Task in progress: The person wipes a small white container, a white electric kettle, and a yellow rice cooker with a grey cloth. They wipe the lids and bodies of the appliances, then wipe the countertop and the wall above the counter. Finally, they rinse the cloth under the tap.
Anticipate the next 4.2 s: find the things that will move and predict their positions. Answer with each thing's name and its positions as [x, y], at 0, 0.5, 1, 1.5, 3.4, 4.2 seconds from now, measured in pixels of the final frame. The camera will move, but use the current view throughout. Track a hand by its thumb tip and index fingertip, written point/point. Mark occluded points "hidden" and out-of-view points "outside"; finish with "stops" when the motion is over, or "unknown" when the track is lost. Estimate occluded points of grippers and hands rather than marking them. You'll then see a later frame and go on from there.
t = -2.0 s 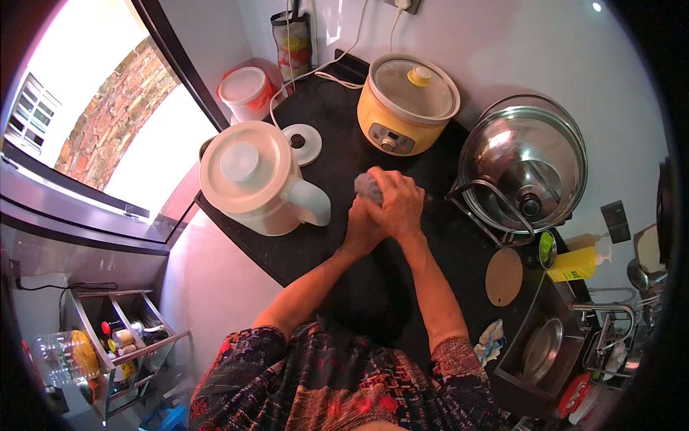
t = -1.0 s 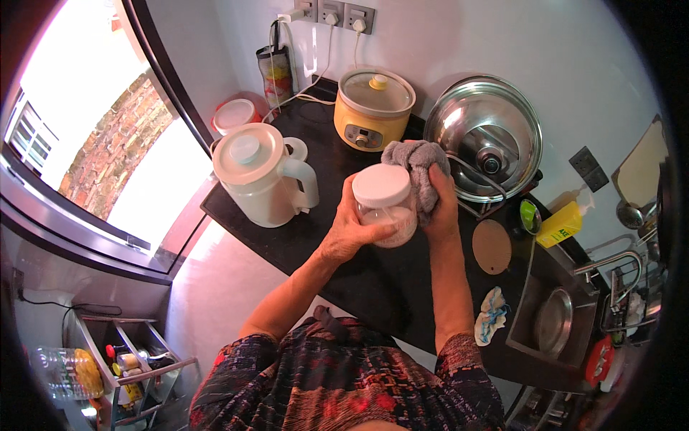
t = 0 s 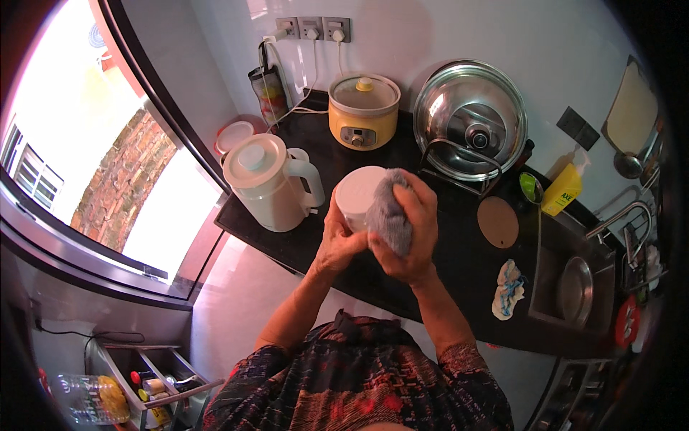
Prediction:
small white-lidded jar: [363, 199] [370, 216] [371, 195] [387, 234] [385, 245] [377, 234]
grey cloth: [390, 212] [395, 172] [405, 222] [403, 196] [401, 203] [408, 224]
left hand: [378, 234]/[358, 182] [366, 249]/[359, 180] [376, 219]/[353, 167] [390, 277]/[382, 203] [386, 265]/[367, 189] [386, 248]/[364, 200]
right hand: [371, 232]/[401, 187] [406, 166]/[383, 167] [402, 235]/[421, 202] [414, 193]/[393, 194] [409, 202]/[400, 191] [393, 265]/[402, 224]

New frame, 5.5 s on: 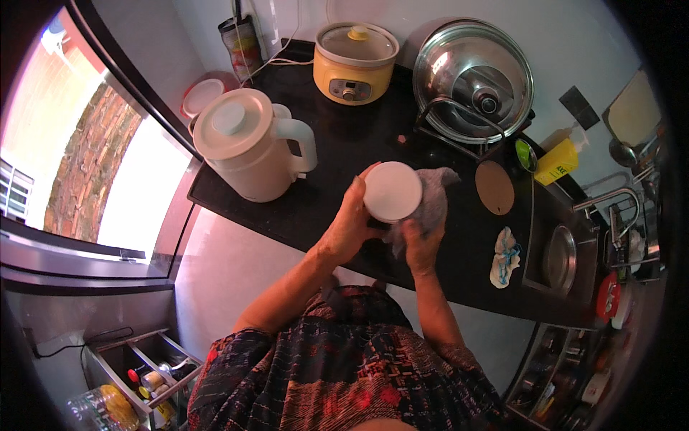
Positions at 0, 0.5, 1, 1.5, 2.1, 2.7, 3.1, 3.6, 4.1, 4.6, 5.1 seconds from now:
small white-lidded jar: [392, 194] [398, 180] [393, 208] [418, 205] [397, 178] [401, 184] [446, 205] [472, 168] [513, 162] [508, 165] [506, 165]
grey cloth: [430, 203] [448, 183] [460, 203] [455, 227] [442, 220] [409, 226] [446, 254] [420, 224] [407, 226] stops
left hand: [370, 186]/[380, 165] [414, 220]/[397, 163] [395, 249]/[394, 181] [414, 241]/[407, 172] [412, 197]/[378, 165] [420, 204]/[381, 172] [458, 229]/[426, 186] [426, 252]/[416, 216] [412, 258]/[407, 224] [413, 253]/[405, 215] [341, 193]/[310, 174]
right hand: [411, 221]/[431, 185] [422, 203]/[449, 163] [439, 221]/[449, 179] [458, 201]/[434, 182] [445, 211]/[426, 198] [403, 245]/[408, 216] [451, 230]/[466, 174] [466, 172]/[484, 154] [509, 160]/[523, 153] [512, 165]/[532, 157] [405, 243]/[409, 221]

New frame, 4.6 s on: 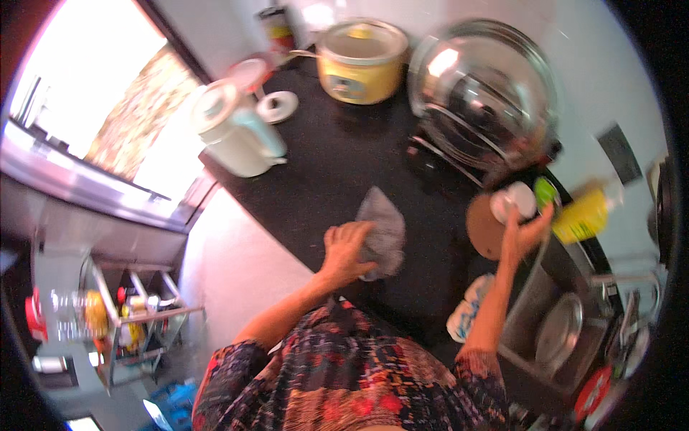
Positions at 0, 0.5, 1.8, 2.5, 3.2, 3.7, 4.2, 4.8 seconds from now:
grey cloth: [381, 232] [378, 234] [259, 151] [284, 113] [250, 102] [225, 138] [225, 114] [279, 124]
white electric kettle: [237, 129] [237, 129] [257, 146] [231, 140] [233, 144] [231, 144] [238, 151] [243, 145]
left hand: [373, 267]/[372, 225] [297, 184]/[274, 160] [246, 190]/[246, 191] [248, 186]/[233, 150] [251, 186]/[240, 153] [251, 186]/[220, 139] [252, 184]/[217, 140] [248, 183]/[224, 138]
right hand: [518, 203]/[546, 200] [369, 254]/[376, 232] [269, 163]/[271, 135] [312, 119]/[295, 103] [275, 100]/[260, 91] [248, 161]/[228, 143] [241, 118]/[239, 104] [292, 127]/[317, 112]

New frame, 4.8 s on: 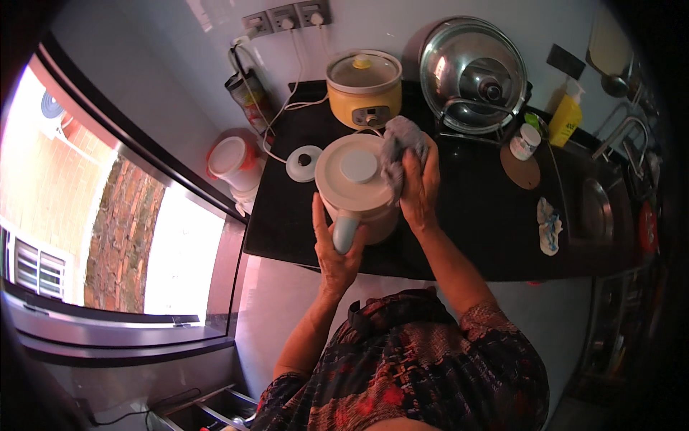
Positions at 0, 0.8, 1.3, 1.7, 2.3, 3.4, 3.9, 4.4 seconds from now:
grey cloth: [399, 151] [394, 162] [394, 218] [396, 162] [397, 232] [365, 275] [348, 219] [337, 165]
white electric kettle: [358, 189] [374, 185] [379, 180] [388, 177] [386, 180] [396, 208] [373, 188] [376, 193]
left hand: [363, 229]/[314, 197] [349, 230]/[315, 201] [361, 225]/[320, 204] [384, 220]/[335, 203] [378, 222]/[335, 208] [357, 284]/[350, 261] [370, 228]/[359, 215] [331, 158]/[346, 142]
right hand: [407, 151]/[408, 133] [387, 157]/[387, 134] [387, 216]/[390, 199] [389, 167]/[392, 148] [390, 248]/[380, 215] [447, 268]/[437, 231] [399, 242]/[395, 216] [422, 215]/[425, 208]

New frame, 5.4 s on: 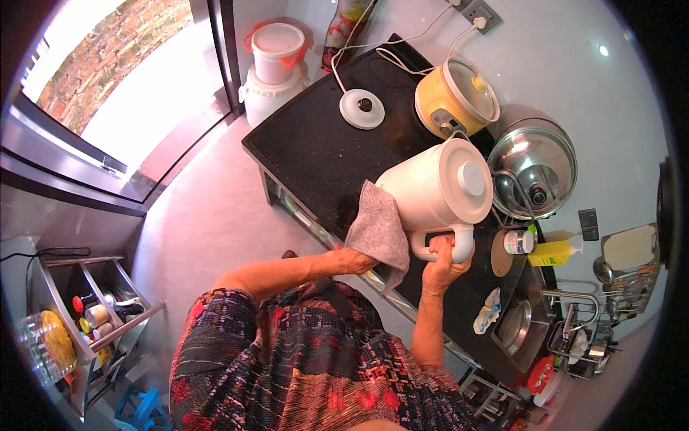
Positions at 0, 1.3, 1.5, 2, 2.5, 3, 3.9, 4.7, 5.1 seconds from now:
grey cloth: [378, 230] [366, 200] [390, 182] [365, 197] [380, 203] [397, 206] [389, 157] [380, 124] [353, 93]
white electric kettle: [434, 194] [438, 194] [442, 192] [443, 200] [491, 259] [498, 262] stops
left hand: [396, 249]/[399, 217] [384, 208]/[388, 181] [409, 169]/[412, 154] [380, 182]/[379, 170] [383, 194]/[389, 175] [407, 204]/[406, 182] [330, 110]/[328, 78] [350, 142]/[350, 89] [352, 134]/[340, 80]
right hand: [443, 239]/[451, 241] [451, 238]/[454, 239] [447, 235]/[450, 237] [459, 245]/[463, 250] [499, 297]/[501, 297] [516, 306]/[528, 306] [394, 165]/[398, 151] [373, 123]/[379, 115] [346, 120]/[348, 113]

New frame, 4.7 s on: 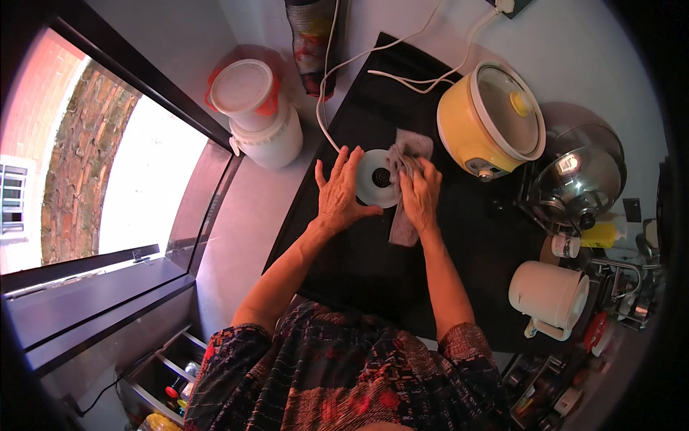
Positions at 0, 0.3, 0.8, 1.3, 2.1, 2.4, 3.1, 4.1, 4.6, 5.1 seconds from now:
grey cloth: [406, 178] [363, 153] [381, 155] [413, 194] [382, 170] [373, 171] [407, 143] [382, 99] [391, 210] [450, 197]
round white kettle base with cord: [378, 178] [388, 167] [371, 182] [381, 177] [369, 181] [388, 175] [381, 179] [366, 212] [340, 234] [349, 219]
left hand: [378, 213]/[357, 149] [376, 199]/[340, 143] [378, 210]/[346, 142] [381, 211]/[354, 142] [368, 205]/[348, 142] [368, 208]/[345, 144] [376, 209]/[369, 153] [302, 178]/[296, 170] [277, 210]/[278, 199] [349, 246]/[349, 188]
right hand: [397, 179]/[402, 165] [365, 196]/[365, 184] [381, 163]/[383, 157] [411, 217]/[411, 206] [384, 187]/[380, 172] [368, 208]/[363, 192] [411, 163]/[408, 144] [391, 115]/[388, 103] [409, 236]/[400, 224] [434, 219]/[444, 202]

